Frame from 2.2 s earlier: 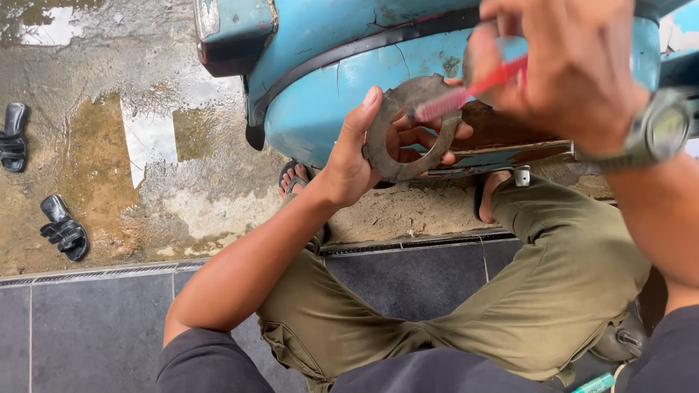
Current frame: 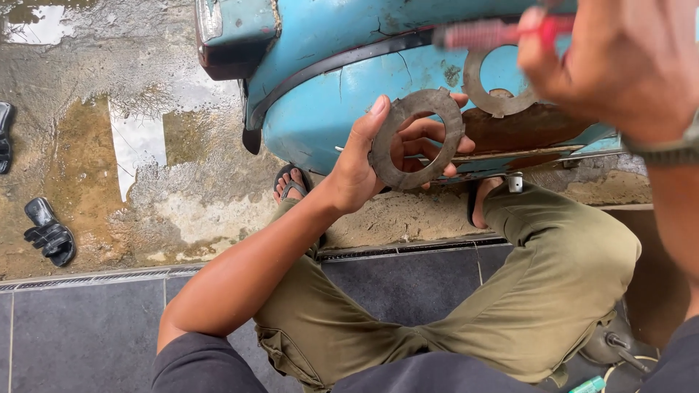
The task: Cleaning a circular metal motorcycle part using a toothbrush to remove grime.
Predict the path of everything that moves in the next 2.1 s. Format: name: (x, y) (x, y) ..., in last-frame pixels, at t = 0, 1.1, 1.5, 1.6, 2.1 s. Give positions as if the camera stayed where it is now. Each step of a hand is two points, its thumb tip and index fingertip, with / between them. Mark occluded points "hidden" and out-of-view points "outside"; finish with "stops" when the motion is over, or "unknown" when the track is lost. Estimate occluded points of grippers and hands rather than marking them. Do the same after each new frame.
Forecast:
ring-shaped metal clutch plate: (417, 139) (424, 131) (423, 123) stops
red toothbrush: hidden (463, 136) (505, 92) (499, 83) (465, 99)
left hand: (385, 98)/(463, 107) (392, 90)/(460, 95) (385, 89)/(459, 95) (382, 87)/(454, 93) (373, 83)/(452, 73)

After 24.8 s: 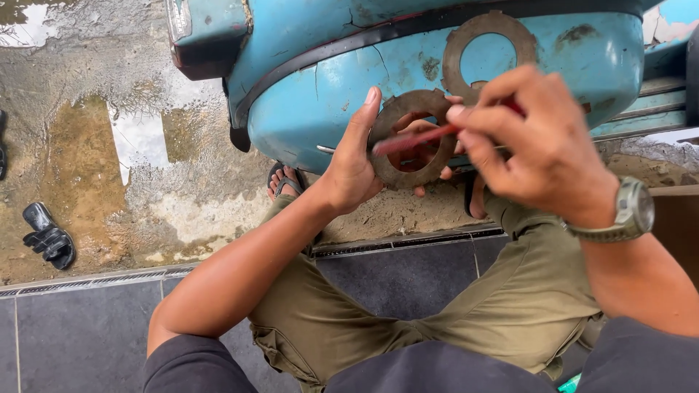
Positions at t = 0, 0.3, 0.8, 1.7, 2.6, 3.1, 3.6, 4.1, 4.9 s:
ring-shaped metal clutch plate: (413, 139) (415, 142) (415, 144) (423, 151) (415, 151) (414, 153) (417, 157) stops
red toothbrush: (439, 132) (439, 141) (462, 113) (449, 144) (475, 129) (478, 128) (474, 134) (478, 133) (485, 131)
left hand: (377, 90)/(455, 112) (381, 91)/(450, 119) (382, 95)/(457, 117) (403, 104)/(466, 123) (412, 120)/(431, 110) (418, 114)/(429, 117) (429, 126)/(428, 124) stops
right hand: (469, 123)/(463, 111) (463, 135)/(461, 121) (479, 117)/(481, 104) (471, 136)/(470, 122) (499, 121)/(490, 106) (496, 127)/(485, 110) (492, 131)/(479, 116) (496, 130)/(484, 113) (500, 125)/(490, 110)

